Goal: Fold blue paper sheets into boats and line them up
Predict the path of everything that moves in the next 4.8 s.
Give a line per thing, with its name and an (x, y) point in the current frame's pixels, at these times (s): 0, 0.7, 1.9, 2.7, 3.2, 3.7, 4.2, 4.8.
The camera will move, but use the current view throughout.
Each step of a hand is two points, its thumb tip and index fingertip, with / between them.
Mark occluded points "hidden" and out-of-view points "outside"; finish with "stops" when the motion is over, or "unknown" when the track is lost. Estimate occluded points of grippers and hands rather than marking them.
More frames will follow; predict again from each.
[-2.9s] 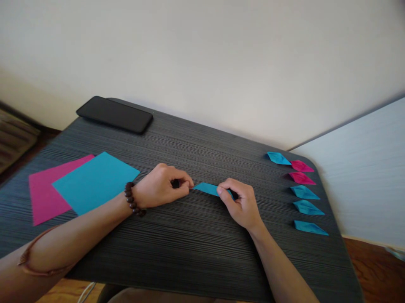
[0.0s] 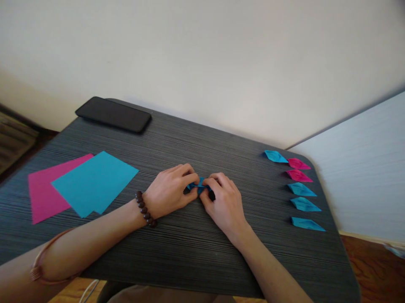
blue paper boat: (200, 186) (200, 186) (200, 182) (202, 178) (201, 179) (214, 170) (269, 168) (274, 170)
left hand: (196, 187)/(198, 186) (197, 186)/(197, 185) (193, 182)/(189, 180) (189, 178)/(191, 177) (192, 178)/(194, 174) (197, 174)/(199, 172) (209, 179)/(212, 165) (209, 182)/(212, 163)
right hand: (207, 189)/(203, 186) (207, 188)/(203, 185) (212, 183)/(208, 181) (218, 181)/(214, 176) (215, 180)/(210, 177) (233, 173)/(228, 168) (285, 171)/(284, 171) (242, 182)/(241, 169)

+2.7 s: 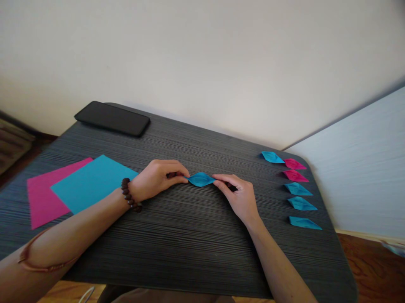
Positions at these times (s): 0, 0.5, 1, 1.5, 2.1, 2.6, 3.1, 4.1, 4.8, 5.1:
blue paper boat: (201, 179) (200, 181) (213, 171) (266, 169) (272, 171) stops
blue paper sheet: (94, 184) (94, 184) (94, 184) (94, 184) (94, 184) (94, 184) (115, 174) (103, 170) (180, 165) (190, 156)
left hand: (188, 180)/(190, 179) (191, 180)/(192, 176) (196, 176)/(197, 174) (208, 180)/(210, 167) (208, 184)/(210, 165) (165, 190)/(152, 166) (152, 182)/(142, 161) (126, 174)/(132, 162) (190, 177)/(200, 174) (196, 175)/(204, 160)
right hand: (217, 182)/(212, 177) (214, 181)/(209, 179) (231, 174)/(226, 170) (281, 172)/(281, 171) (240, 183)/(239, 170) (204, 179)/(206, 165) (204, 180)/(206, 165) (203, 180)/(206, 165) (217, 177)/(219, 163) (222, 173)/(225, 160)

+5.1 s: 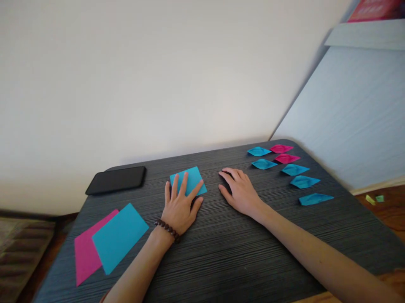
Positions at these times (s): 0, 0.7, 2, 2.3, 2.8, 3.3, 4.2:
blue paper sheet: (188, 183) (204, 191) (210, 193) (212, 198) stops
left hand: (200, 198)/(201, 182) (194, 201)/(204, 190) (201, 194)/(206, 192) (201, 193)/(204, 200) (200, 194)/(202, 189) (202, 193)/(206, 195) (203, 197)/(206, 193)
right hand: (222, 186)/(219, 173) (217, 190)/(213, 181) (221, 190)/(225, 196) (224, 193)/(216, 189) (232, 202)/(212, 188) (220, 194)/(217, 193) (222, 196)/(217, 191)

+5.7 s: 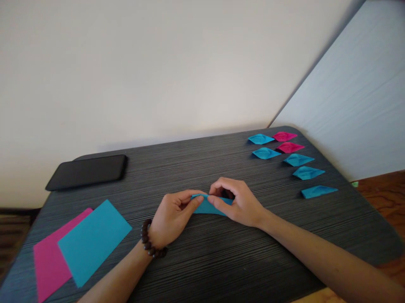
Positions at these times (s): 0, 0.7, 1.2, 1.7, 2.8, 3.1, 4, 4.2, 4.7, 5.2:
blue paper sheet: (208, 205) (209, 210) (210, 212) (203, 206) (208, 211) (215, 210) (194, 204) (199, 207) (205, 215) (219, 202)
left hand: (204, 199)/(210, 195) (207, 202)/(212, 198) (208, 203)/(211, 201) (196, 193)/(200, 194) (198, 204)/(199, 204) (191, 200)/(194, 200) (189, 196)/(190, 208) (194, 199)/(196, 210) (199, 205)/(202, 206) (189, 198)/(192, 200)
right hand: (212, 199)/(212, 198) (211, 202)/(213, 202) (210, 202)/(212, 204) (214, 204)/(218, 206) (216, 207)/(218, 209) (222, 205)/(225, 207) (230, 198)/(234, 202) (224, 196)/(225, 198) (215, 206)/(215, 209) (226, 195)/(228, 200)

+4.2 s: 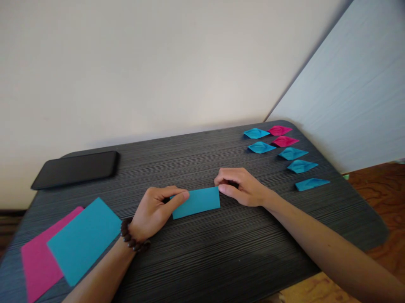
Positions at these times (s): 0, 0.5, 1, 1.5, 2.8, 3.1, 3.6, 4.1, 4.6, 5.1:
blue paper sheet: (195, 201) (201, 209) (215, 196) (202, 209) (195, 194) (198, 200) (210, 188) (200, 202) (202, 196) (202, 196)
left hand: (190, 193)/(192, 205) (195, 199)/(198, 200) (185, 193)/(188, 195) (197, 199)/(202, 204) (185, 189)/(186, 197) (188, 192)/(191, 197) (181, 187)/(184, 185) (192, 195)/(195, 197) (191, 195)/(200, 185) (194, 200)/(201, 189)
right hand: (220, 190)/(221, 192) (211, 200)/(211, 203) (222, 189)/(224, 193) (209, 200)/(209, 203) (220, 181)/(221, 183) (213, 188)/(214, 191) (224, 174)/(228, 182) (211, 193)/(213, 198) (210, 184)/(210, 182) (216, 194)/(206, 183)

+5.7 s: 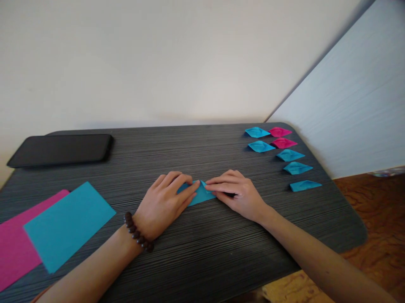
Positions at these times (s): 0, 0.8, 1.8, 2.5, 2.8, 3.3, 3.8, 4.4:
blue paper sheet: (200, 193) (199, 193) (199, 192) (199, 194) (200, 193) (193, 193) (190, 189) (191, 193)
left hand: (193, 195)/(201, 185) (192, 194)/(201, 182) (191, 193)/(203, 181) (191, 192)/(203, 181) (192, 192)/(201, 181) (191, 184)/(191, 180) (190, 184)/(194, 177) (195, 184)/(195, 181)
right hand: (215, 191)/(205, 188) (218, 196)/(202, 189) (220, 204)/(206, 191) (216, 207)/(207, 197) (222, 199)/(213, 194) (205, 186)/(202, 181) (201, 186)/(203, 186) (201, 187)/(204, 191)

